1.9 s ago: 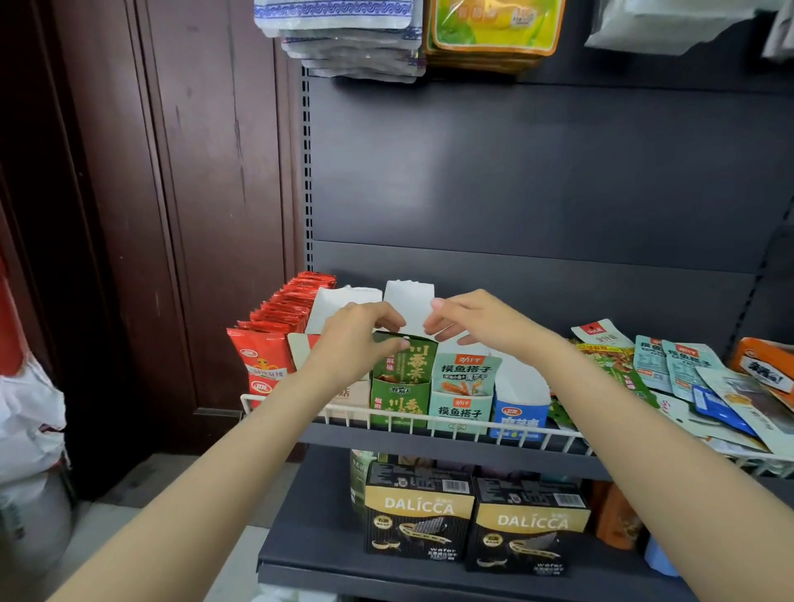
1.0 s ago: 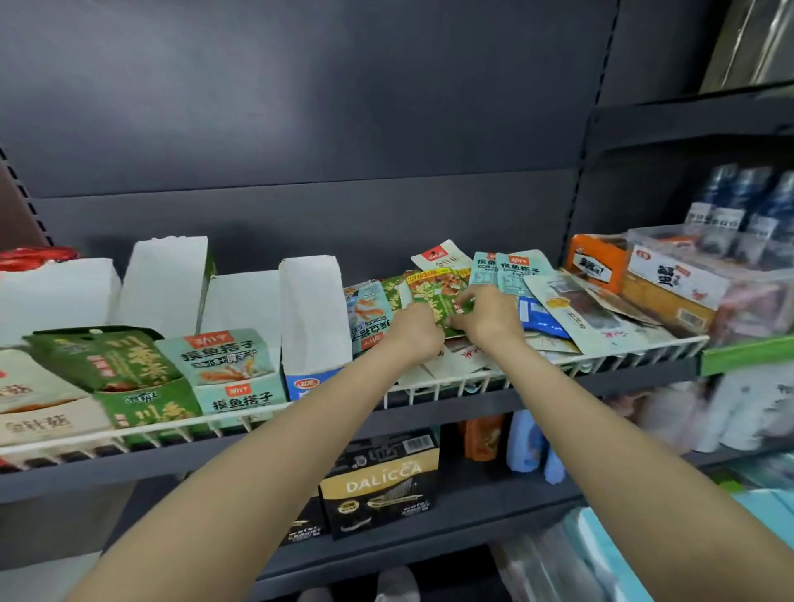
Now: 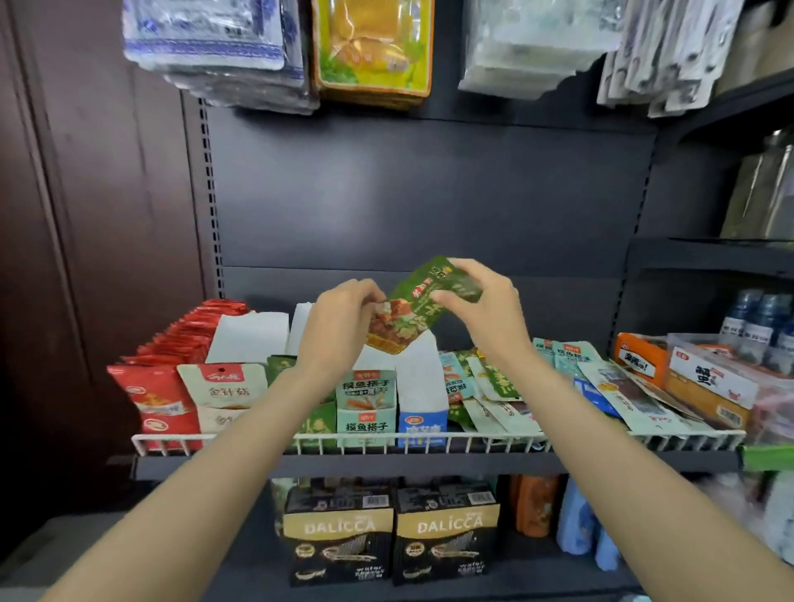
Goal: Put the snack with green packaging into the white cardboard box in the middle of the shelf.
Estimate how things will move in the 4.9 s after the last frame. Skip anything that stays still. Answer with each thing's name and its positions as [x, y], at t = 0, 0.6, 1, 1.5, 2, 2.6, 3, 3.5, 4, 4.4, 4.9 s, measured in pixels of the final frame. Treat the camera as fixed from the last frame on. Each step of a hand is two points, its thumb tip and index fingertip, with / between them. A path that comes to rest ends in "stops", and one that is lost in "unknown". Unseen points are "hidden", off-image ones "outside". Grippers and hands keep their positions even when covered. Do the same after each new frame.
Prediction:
green snack packet: [419, 304] [311, 329] [307, 332] [306, 362] hidden hidden hidden hidden hidden hidden hidden
green snack packet: [498, 377] [498, 377] [498, 377] [498, 377] [504, 376] [511, 374] [533, 341] [438, 316] [312, 330] [303, 340] [303, 366]
left hand: [373, 300]/[381, 302] [286, 359]/[277, 345] [287, 361]/[278, 341] [289, 359]/[285, 351] [398, 342]/[403, 325] [505, 396]/[502, 391] [503, 358]/[507, 308] [399, 307]/[403, 315] [299, 356]/[285, 320] [296, 359]/[287, 341] [295, 356]/[297, 355]
right hand: [434, 288]/[434, 272] [321, 314]/[320, 321] [308, 323]/[309, 330] [298, 347]/[309, 379] [429, 326]/[416, 340] [516, 380]/[541, 392] [557, 333]/[554, 330] [449, 312]/[447, 300] [320, 313]/[327, 325] [299, 333]/[315, 347] [304, 340]/[314, 381]

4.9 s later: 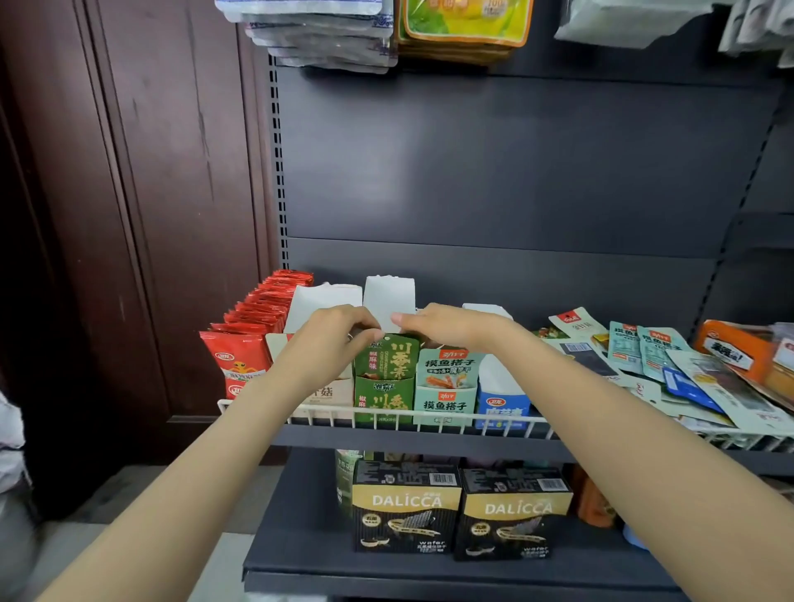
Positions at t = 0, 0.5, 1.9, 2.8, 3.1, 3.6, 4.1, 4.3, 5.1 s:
cream enoki mushroom packet: [583, 357] hidden [480, 272] [324, 307] [318, 333] hidden hidden hidden hidden
cream enoki mushroom packet: hidden hidden hidden [597, 385] [597, 385] [597, 385] [597, 385] [601, 383] [635, 351]
left hand: [382, 330]/[381, 329] [534, 329]/[535, 315] [449, 263]/[452, 262] [290, 296]/[283, 298] [302, 317]/[304, 322] [343, 299]/[347, 304] [582, 354]/[582, 348] [572, 390]/[568, 383] [570, 350]/[587, 354]
right hand: [390, 314]/[398, 357] [539, 304]/[523, 326] [517, 268]/[505, 263] [343, 308]/[341, 309] [328, 327]/[356, 336] [394, 294]/[386, 311] [593, 366]/[593, 353] [578, 414]/[605, 408] [644, 336]/[662, 315]

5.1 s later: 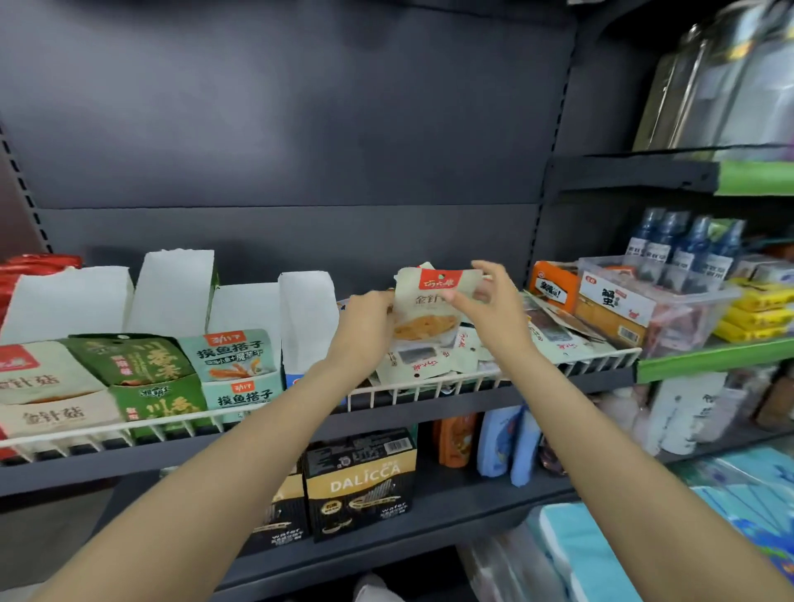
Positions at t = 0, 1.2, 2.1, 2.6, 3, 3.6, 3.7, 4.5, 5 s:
cream enoki mushroom packet: [431, 307] outside outside hidden hidden hidden hidden hidden hidden
cream enoki mushroom packet: [419, 360] [419, 360] [419, 360] [419, 360] [414, 342] [412, 308] [396, 301] outside outside
left hand: [382, 313]/[401, 315] outside [4, 317]/[19, 340] [306, 291]/[322, 289] [410, 368]/[402, 375] [366, 293]/[394, 280] [354, 280]/[380, 270] outside outside
right hand: [443, 289]/[463, 266] [44, 281]/[46, 279] [25, 313]/[47, 340] [343, 294]/[331, 303] [422, 346]/[437, 326] [447, 297]/[432, 304] [415, 295]/[402, 292] [41, 283]/[46, 281] [57, 305]/[61, 306]

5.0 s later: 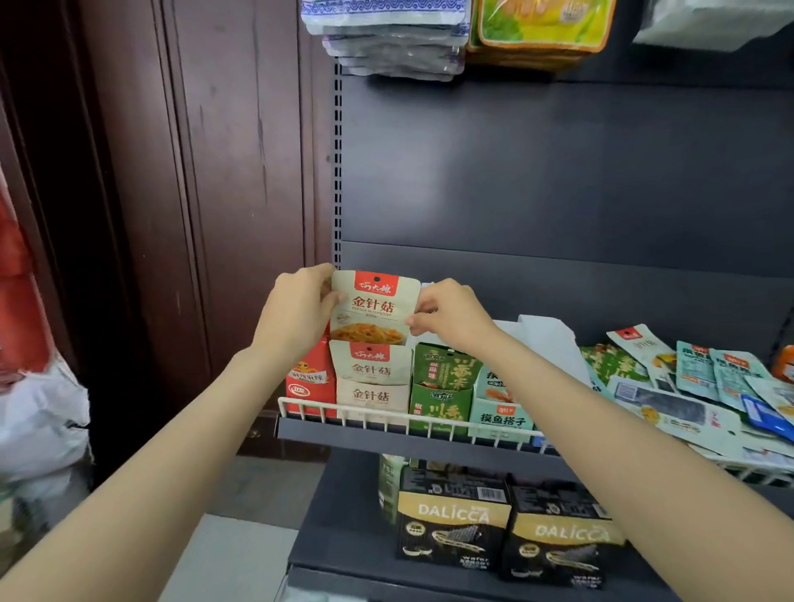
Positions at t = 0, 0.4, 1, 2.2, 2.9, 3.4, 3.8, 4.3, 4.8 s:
cream enoki mushroom packet: [373, 310] [378, 320] [373, 349] hidden hidden hidden hidden hidden hidden
cream enoki mushroom packet: [672, 412] [672, 412] [672, 412] [680, 410] [617, 296] [415, 286] [380, 311] [380, 333] hidden
left hand: [339, 286]/[335, 292] [347, 316]/[346, 317] [363, 318]/[363, 324] [655, 402]/[676, 388] [585, 302]/[586, 296] [381, 283]/[374, 282] [363, 303]/[358, 253] [359, 320]/[364, 316] [393, 320]/[400, 322]
right hand: [408, 317]/[404, 317] [405, 332]/[408, 333] [401, 325]/[402, 351] [701, 384]/[691, 385] [650, 313]/[643, 302] [447, 288]/[437, 279] [407, 314]/[414, 323] [396, 320]/[396, 331] [437, 316]/[424, 321]

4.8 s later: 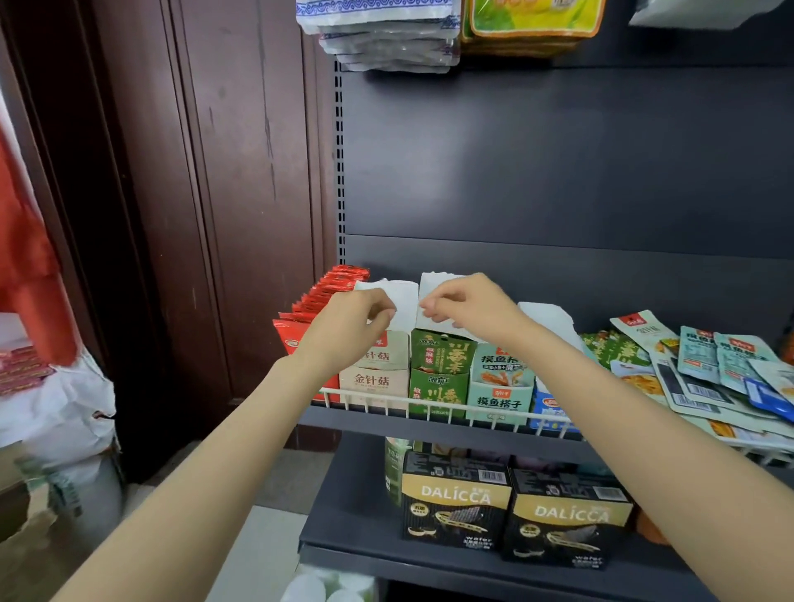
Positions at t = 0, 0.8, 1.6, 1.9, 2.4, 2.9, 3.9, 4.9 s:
cream enoki mushroom packet: [643, 385] [654, 390] [650, 359] [601, 295] [397, 279] [373, 301] hidden hidden
cream enoki mushroom packet: hidden hidden [656, 397] [656, 397] [656, 397] [656, 397] hidden [676, 392]
left hand: [388, 307]/[395, 309] [660, 410]/[636, 412] [639, 317]/[644, 302] [589, 283]/[558, 229] [365, 269]/[363, 269] [343, 298]/[337, 296] [464, 309]/[470, 313] [646, 363]/[651, 376]
right hand: [429, 302]/[417, 308] [687, 413]/[680, 394] [663, 354]/[665, 305] [639, 284]/[651, 301] [419, 282]/[418, 276] [391, 297]/[398, 299] [504, 300]/[493, 305] [691, 398]/[693, 362]

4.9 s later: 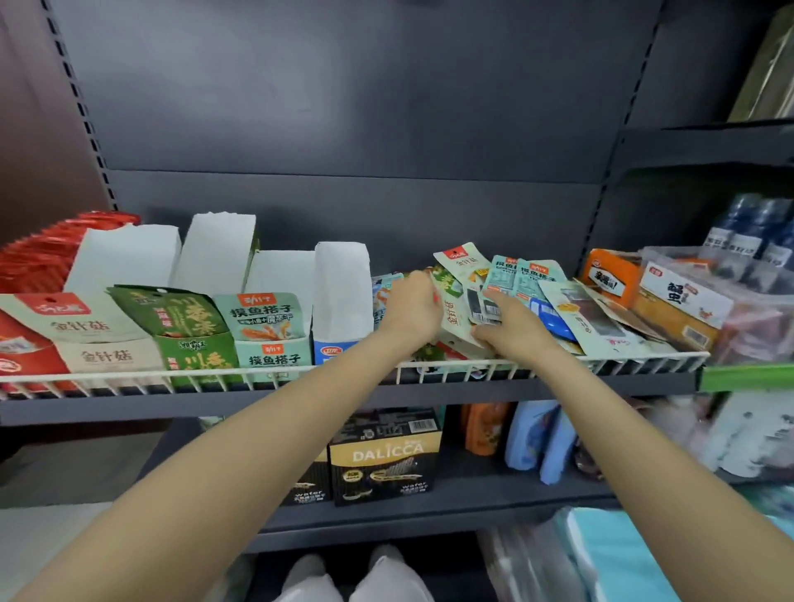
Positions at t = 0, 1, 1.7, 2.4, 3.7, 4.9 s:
cream enoki mushroom packet: [457, 323] [143, 192] [73, 256] hidden hidden hidden
green snack packet: [444, 281] [444, 281] [444, 281] [444, 281] [428, 299] [225, 231]
left hand: [427, 297]/[434, 309] [88, 194]/[79, 195] [23, 246]/[3, 218] [133, 242]/[141, 251] [413, 258]/[433, 254] [139, 291]/[161, 289]
right hand: [471, 326]/[480, 290] [182, 200]/[180, 186] [117, 262]/[134, 265] [208, 235]/[196, 245] [431, 309]/[433, 301] [190, 248]/[196, 251]

